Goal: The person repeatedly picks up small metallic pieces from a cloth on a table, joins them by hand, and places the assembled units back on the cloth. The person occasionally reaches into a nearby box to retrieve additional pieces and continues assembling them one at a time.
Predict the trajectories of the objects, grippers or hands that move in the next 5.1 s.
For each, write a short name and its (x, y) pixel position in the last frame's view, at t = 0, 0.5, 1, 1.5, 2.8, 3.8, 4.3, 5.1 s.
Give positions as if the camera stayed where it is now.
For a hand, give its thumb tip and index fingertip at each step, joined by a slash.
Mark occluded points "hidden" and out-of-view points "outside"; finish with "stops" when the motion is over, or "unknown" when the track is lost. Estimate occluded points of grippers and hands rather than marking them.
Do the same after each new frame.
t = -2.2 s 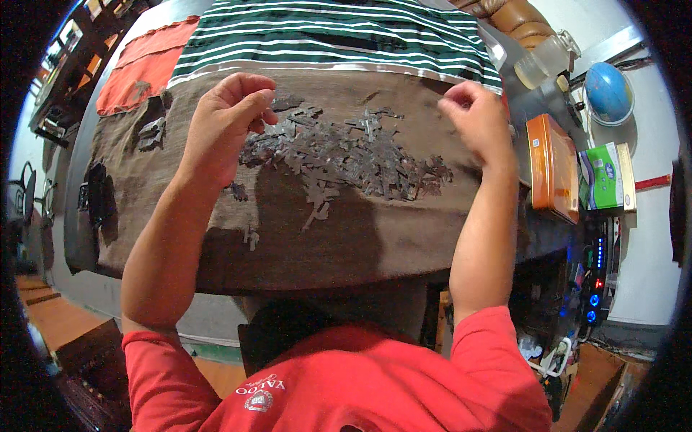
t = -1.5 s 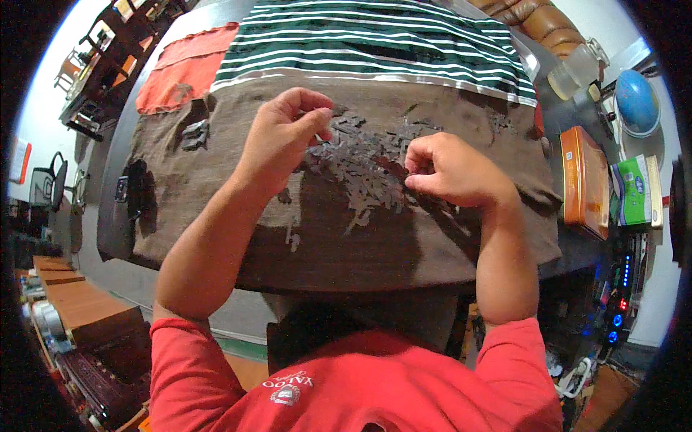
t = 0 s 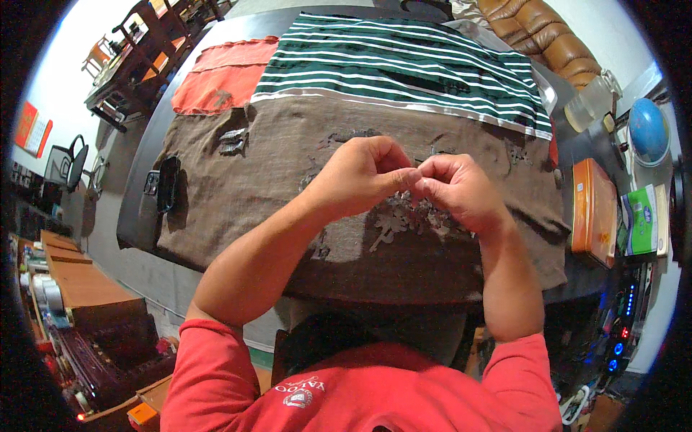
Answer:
small flat metal piece: (417, 175) (418, 167) (423, 158) (416, 164) (421, 174) (438, 145) (420, 168) (421, 169)
left hand: (416, 178)/(406, 173) (403, 148)/(391, 156) (404, 147)/(396, 159) (417, 177)/(410, 184) (418, 179)/(425, 191) (398, 144)/(404, 152) (412, 170)/(419, 174) (413, 175)/(422, 161)
right hand: (413, 185)/(413, 190) (416, 175)/(421, 194) (429, 155)/(426, 170) (420, 159)/(418, 172) (424, 157)/(420, 164) (436, 147)/(438, 164) (429, 156)/(424, 165) (446, 137)/(435, 137)

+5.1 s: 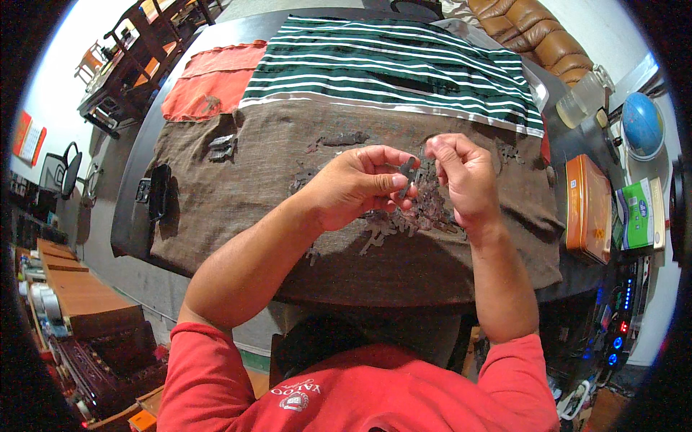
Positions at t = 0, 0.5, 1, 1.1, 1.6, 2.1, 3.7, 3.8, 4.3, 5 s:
small flat metal piece: (410, 171) (399, 176) (392, 163) (389, 158) (383, 150) (384, 151) hidden hidden hidden hidden
small flat metal piece: hidden hidden hidden hidden hidden (437, 154) (403, 167) (410, 163) (422, 156) (416, 164)
left hand: (401, 178)/(411, 163) (396, 172)/(391, 163) (389, 158)/(387, 157) (387, 155)/(385, 153) (378, 146)/(377, 146) (382, 150)/(380, 152) (400, 166)/(402, 182) (401, 168)/(403, 184) (403, 170)/(400, 161) (405, 164)/(405, 168)
right hand: (435, 138)/(424, 138) (433, 149)/(430, 152) (517, 147)/(519, 149) (521, 144)/(522, 147) (499, 135)/(498, 134) (441, 158)/(445, 149) (413, 155)/(409, 166) (415, 155)/(413, 162) (425, 152)/(424, 164) (428, 149)/(415, 150)

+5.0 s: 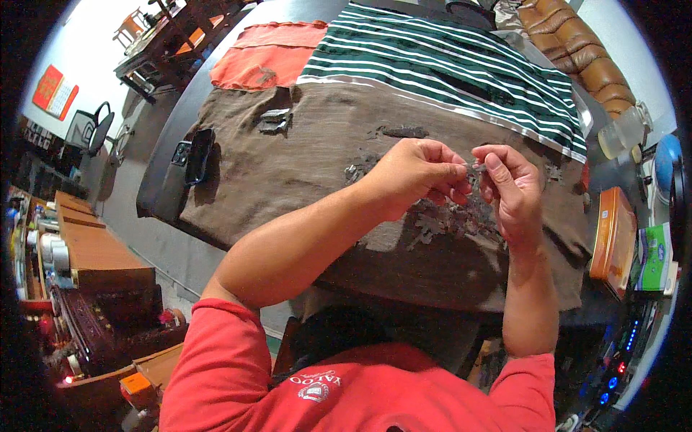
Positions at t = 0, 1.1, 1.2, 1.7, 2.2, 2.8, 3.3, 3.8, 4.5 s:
small flat metal piece: (475, 168) (494, 160) (498, 127) (301, 109) (300, 112) (300, 109) (296, 112) hidden hidden
left hand: (465, 166)/(462, 171) (454, 146)/(447, 153) (459, 151)/(449, 153) (468, 232)/(470, 230) (474, 242)/(472, 242) (478, 238)/(475, 236) (477, 235)/(475, 236) (465, 212)/(465, 211) (426, 126)/(419, 119)
right hand: (489, 155)/(476, 154) (500, 162)/(500, 163) (503, 130)/(500, 132) (308, 101)/(307, 98) (301, 107)/(301, 106) (302, 104)/(301, 103) (301, 106)/(298, 106) (316, 64)/(309, 60) (554, 243)/(556, 236)

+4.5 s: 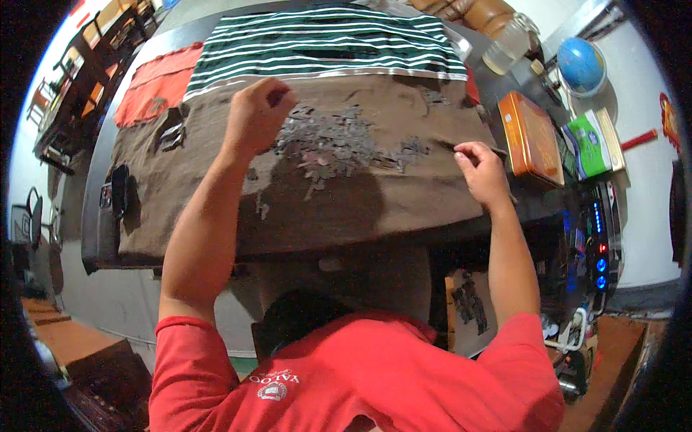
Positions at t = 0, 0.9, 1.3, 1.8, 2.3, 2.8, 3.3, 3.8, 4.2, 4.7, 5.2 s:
small bunch of flat metal pieces: hidden (410, 146) (393, 124) (353, 113) (350, 120) (357, 122) (352, 121) (354, 124) (351, 118) (355, 118) (356, 115)
left hand: (292, 95)/(286, 92) (289, 93)/(284, 90) (313, 100)/(310, 95) (342, 109)/(347, 117) (342, 121)/(344, 124) (352, 126)/(352, 128) (345, 117)/(344, 125) (350, 128)/(346, 128) (342, 118)/(340, 117) (348, 124)/(345, 121) (347, 123)/(345, 122)
right hand: (458, 155)/(458, 149) (410, 149)/(420, 147) (399, 133)/(403, 131) (355, 119)/(350, 100) (357, 122)/(353, 114) (364, 108)/(367, 123) (355, 118)/(358, 124) (359, 118)/(358, 122) (368, 119)/(363, 116) (359, 116)/(358, 111) (362, 115)/(359, 117)

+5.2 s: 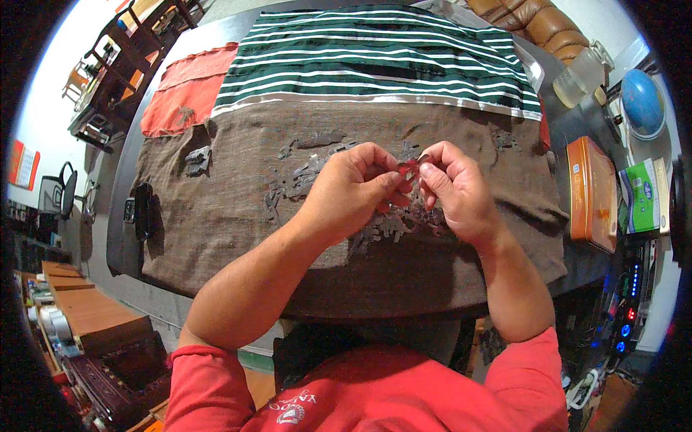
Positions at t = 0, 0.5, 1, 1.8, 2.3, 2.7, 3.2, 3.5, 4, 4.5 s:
small bunch of flat metal pieces: (414, 165) (409, 168) (406, 174) (406, 173) (406, 174) (403, 169) (409, 168) (408, 166) (393, 152) (398, 155)
left hand: (402, 176)/(400, 172) (394, 164)/(397, 166) (395, 169)/(394, 167) (396, 171)/(402, 172) (403, 183)/(399, 170) (403, 182)/(398, 169) (399, 176)/(400, 164) (402, 178)/(400, 162) (394, 159)/(385, 141) (401, 168)/(391, 147)
right hand: (421, 166)/(417, 168) (419, 169)/(417, 165) (419, 185)/(414, 175) (415, 174)/(416, 164) (410, 185)/(405, 161) (398, 208)/(405, 162) (402, 208)/(410, 161) (407, 210)/(409, 155) (408, 194)/(419, 184) (421, 178)/(425, 187)

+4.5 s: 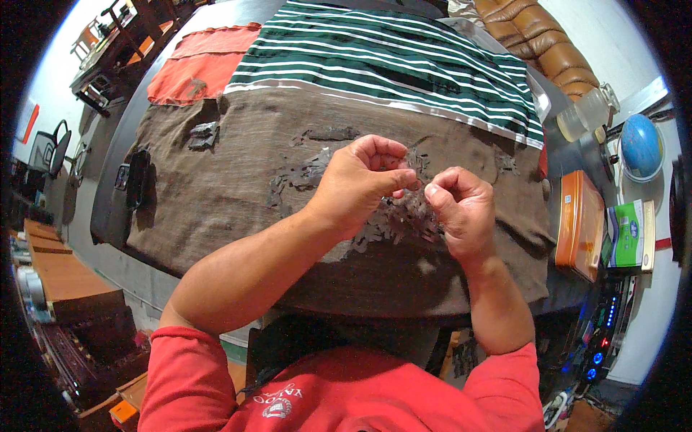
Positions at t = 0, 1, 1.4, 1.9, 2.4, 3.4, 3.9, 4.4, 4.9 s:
small bunch of flat metal pieces: (410, 161) (399, 156) (427, 179) (428, 197) (397, 146) (406, 158) (411, 167) (400, 152) (394, 147)
small flat metal piece: hidden hidden hidden hidden hidden (447, 168) (427, 179) (485, 164) (497, 184)
left hand: (412, 173)/(403, 152) (400, 161)/(390, 144) (418, 189)/(410, 172) (423, 206)/(426, 179) (398, 159)/(400, 142) (406, 169)/(404, 157) (410, 181)/(410, 166) (403, 162)/(400, 151) (394, 156)/(394, 146)
right hand: (428, 186)/(431, 195) (529, 160)/(531, 165) (438, 188)/(426, 172) (438, 196)/(429, 195) (472, 193)/(474, 193) (446, 169)/(440, 165) (429, 180)/(426, 171) (492, 169)/(490, 163) (497, 185)/(500, 180)

